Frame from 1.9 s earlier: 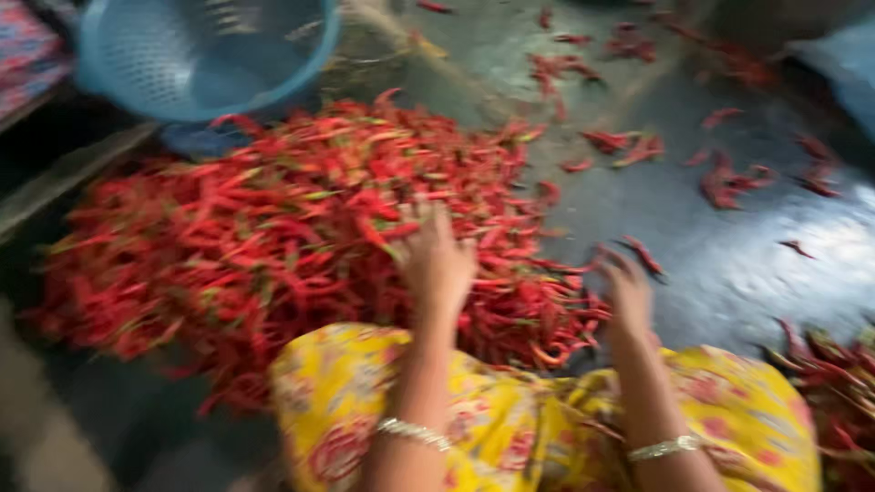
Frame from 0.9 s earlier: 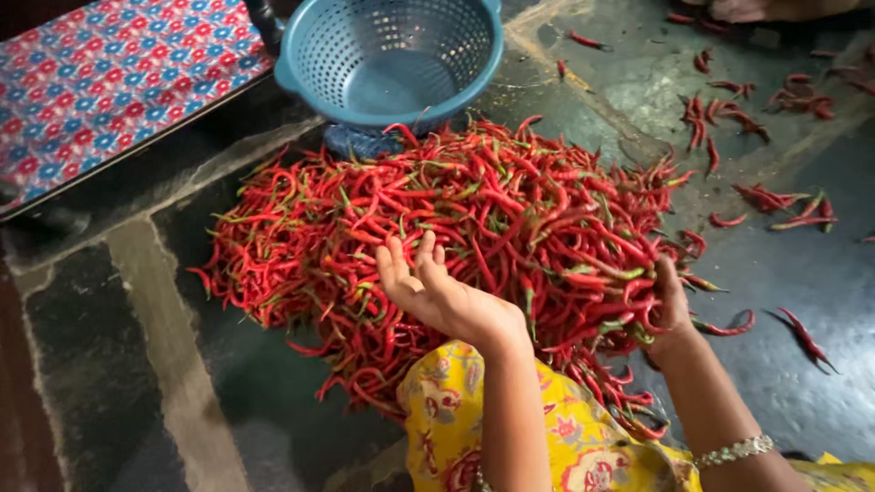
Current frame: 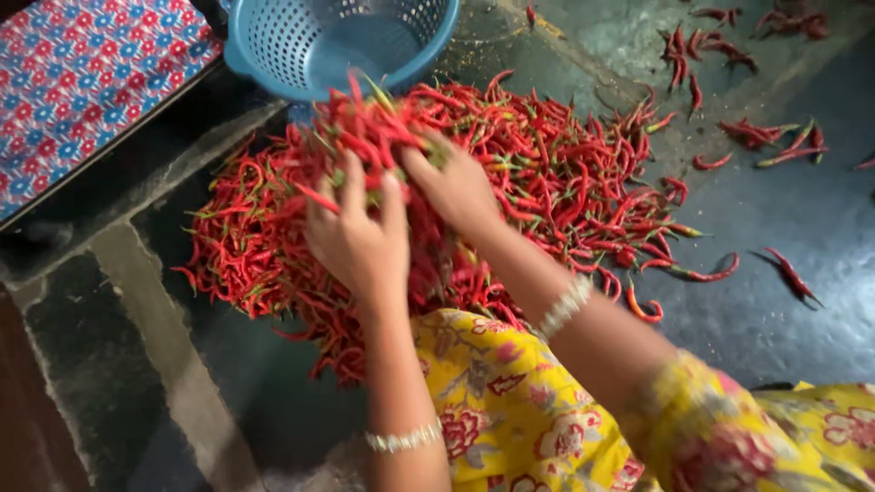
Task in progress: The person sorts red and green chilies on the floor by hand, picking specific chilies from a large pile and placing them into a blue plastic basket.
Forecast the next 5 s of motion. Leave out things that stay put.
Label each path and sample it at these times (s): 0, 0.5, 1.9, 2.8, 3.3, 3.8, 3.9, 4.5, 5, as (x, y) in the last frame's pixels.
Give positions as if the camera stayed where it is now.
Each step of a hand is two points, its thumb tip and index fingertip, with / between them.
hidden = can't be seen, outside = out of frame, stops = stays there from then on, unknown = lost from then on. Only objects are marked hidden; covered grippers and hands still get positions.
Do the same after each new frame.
blue plastic basket: (342, 33) (342, 33) (342, 33) (342, 33) (326, 45) outside outside outside outside
bunch of red chilies: (369, 144) (332, 212) hidden hidden hidden hidden hidden hidden hidden
left hand: (389, 178)/(352, 152) (354, 234)/(262, 207) outside (472, 114)/(428, 82) (446, 83)/(412, 68) outside outside outside outside
right hand: (404, 152)/(421, 124) (530, 154)/(526, 137) outside (836, 465)/(800, 439) unknown

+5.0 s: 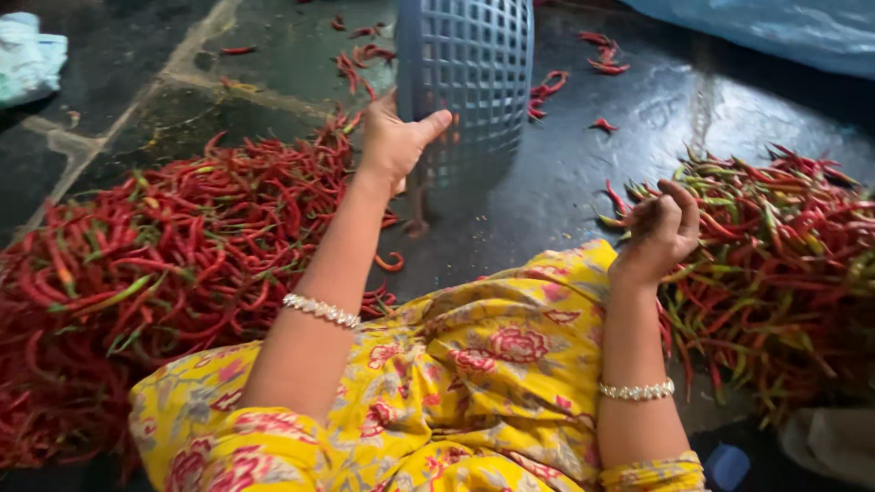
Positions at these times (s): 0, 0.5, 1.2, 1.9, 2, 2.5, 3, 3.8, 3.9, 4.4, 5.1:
blue plastic basket: (465, 85) (524, 109) (508, 123) stops
bunch of red and green chilies: hidden hidden (797, 218) (750, 191) (742, 185) (733, 194) (711, 185) (688, 183) (693, 184) (706, 177) (732, 133)
left hand: (457, 118)/(449, 103) (534, 195)/(536, 198) (729, 218)/(691, 178) (712, 180)/(675, 163) (706, 177)/(664, 162) (714, 243)/(654, 173) (699, 197)/(634, 193) (705, 222)/(634, 209) (699, 210)/(642, 208) (704, 210)/(685, 201) (712, 178)/(715, 163)
right hand: (673, 197)/(671, 185) (745, 290)/(745, 277) outside/(862, 282) (776, 221)/(760, 221) (754, 230)/(739, 229) (803, 209)/(818, 207) (729, 191)/(775, 202) (693, 197)/(734, 188) (696, 195)/(731, 192) (724, 211)/(738, 207) (740, 172)/(776, 151)

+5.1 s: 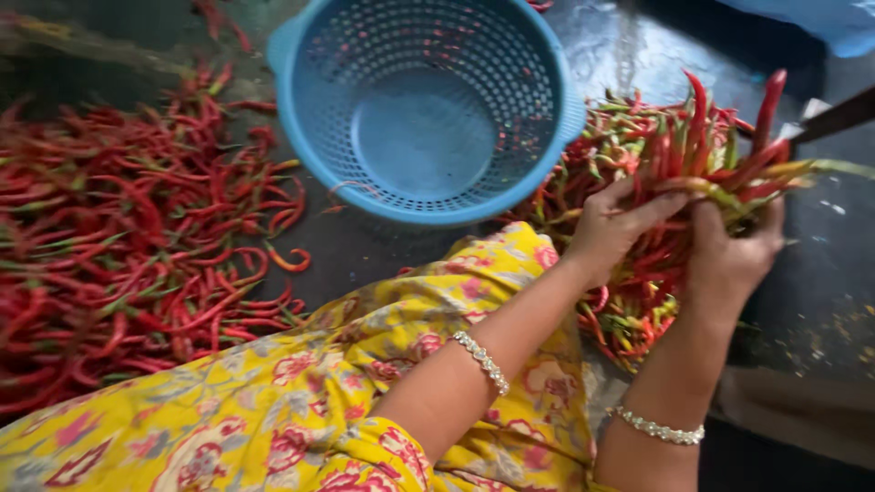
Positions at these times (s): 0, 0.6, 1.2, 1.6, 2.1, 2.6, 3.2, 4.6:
bunch of red and green chilies: (704, 171) (416, 34) (377, 41) (378, 93) (373, 84) (376, 82) (373, 114) (392, 169)
left hand: (667, 202)/(671, 179) (384, 53)/(417, 40) (340, 41)/(381, 23) (350, 95)/(376, 87) (329, 76)/(377, 62) (342, 57)/(387, 42) (362, 53)/(369, 55) (306, 162)/(299, 143)
right hand: (699, 195)/(741, 168) (389, 82)/(425, 35) (357, 112)/(360, 59) (454, 90)/(462, 62) (447, 94)/(453, 69) (438, 93)/(447, 73) (480, 90)/(492, 75) (394, 160)/(388, 149)

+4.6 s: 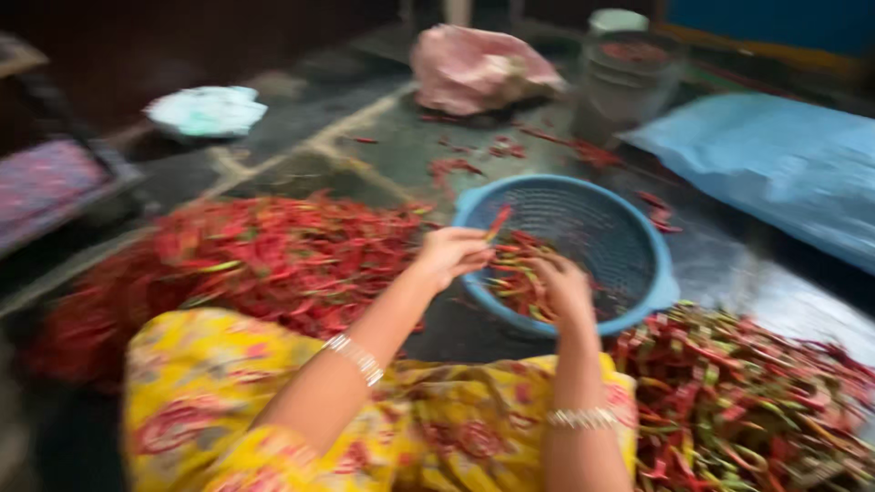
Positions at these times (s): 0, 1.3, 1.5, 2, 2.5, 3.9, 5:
blue plastic basket: (565, 254) (575, 252) (588, 272) (593, 276) (593, 256) (551, 244) (556, 224)
single red chili: (498, 223) (385, 197) hidden hidden hidden hidden hidden
left hand: (478, 241)/(478, 232) (366, 190)/(366, 187) (317, 114)/(318, 113) (352, 187)/(349, 173) (378, 178)/(375, 164) (611, 53)/(596, 68) (562, 440)/(535, 445)
right hand: (534, 260)/(531, 255) (526, 341)/(518, 313) (543, 387)/(531, 350) (561, 380)/(556, 343) (561, 361)/(557, 327) (626, 376)/(623, 361) (719, 428)/(739, 434)

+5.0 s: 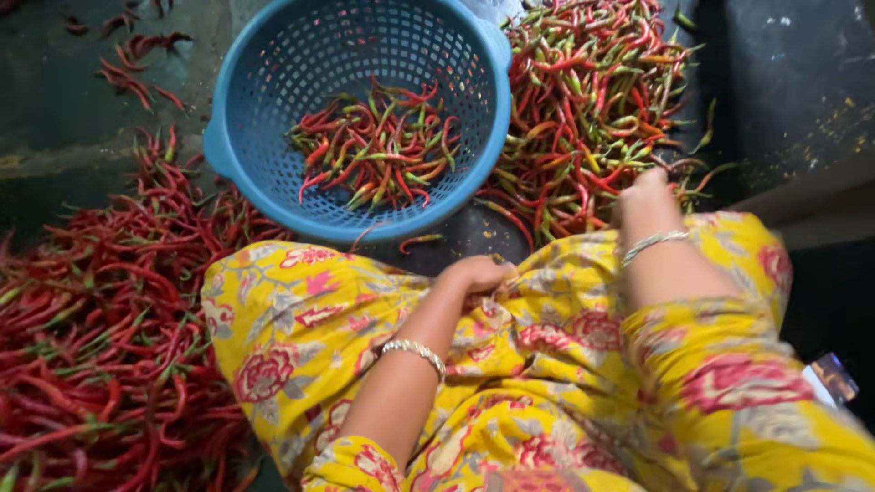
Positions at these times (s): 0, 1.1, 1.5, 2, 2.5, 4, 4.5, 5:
blue plastic basket: (360, 112) (360, 112) (380, 134) (338, 152) (342, 126) (349, 136) stops
handful of red and green chilies: hidden hidden hidden (574, 150) (627, 113) hidden hidden hidden
small handful of red and green chilies: hidden hidden hidden hidden hidden hidden (620, 146) (635, 120)
left hand: (511, 276)/(494, 294) (464, 223)/(456, 214) (460, 232)/(458, 221) (475, 227)/(473, 210) (476, 232)/(473, 195) (476, 241)/(461, 238) (494, 231)/(495, 233) (392, 174)/(389, 179)
right hand: (605, 168)/(616, 156) (558, 230)/(556, 213) (636, 130)/(644, 126) (582, 177)/(588, 147) (635, 158)/(618, 125) (540, 216)/(556, 158) (611, 168)/(612, 150) (642, 146)/(626, 123)

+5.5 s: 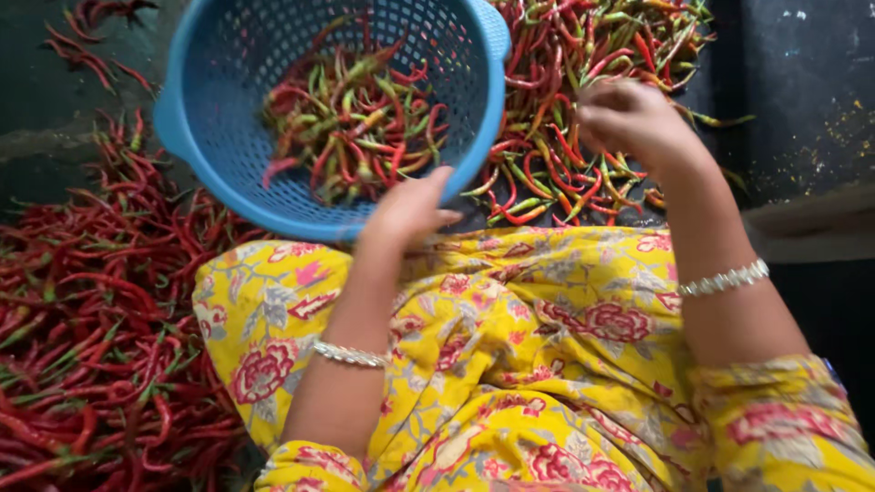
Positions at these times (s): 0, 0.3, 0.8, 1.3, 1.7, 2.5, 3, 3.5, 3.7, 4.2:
few red and green chilies: hidden hidden hidden hidden (586, 198) (596, 176) (605, 123) (558, 170) (588, 153) hidden
left hand: (452, 221)/(446, 181) (392, 244)/(378, 210) (570, 243)/(565, 239) (563, 250)/(533, 272) (560, 262)/(531, 262) (541, 269)/(525, 265) (556, 303)/(519, 286) (484, 199)/(474, 192) (439, 149)/(442, 140) (437, 160)/(433, 157)
right hand: (577, 117)/(575, 112) (592, 224)/(580, 221) (854, 185)/(847, 167) (787, 295)/(782, 285) (786, 295)/(784, 286) (618, 191)/(610, 171) (599, 162)/(612, 137) (564, 188)/(576, 180) (587, 179)/(608, 165) (544, 234)/(543, 207)

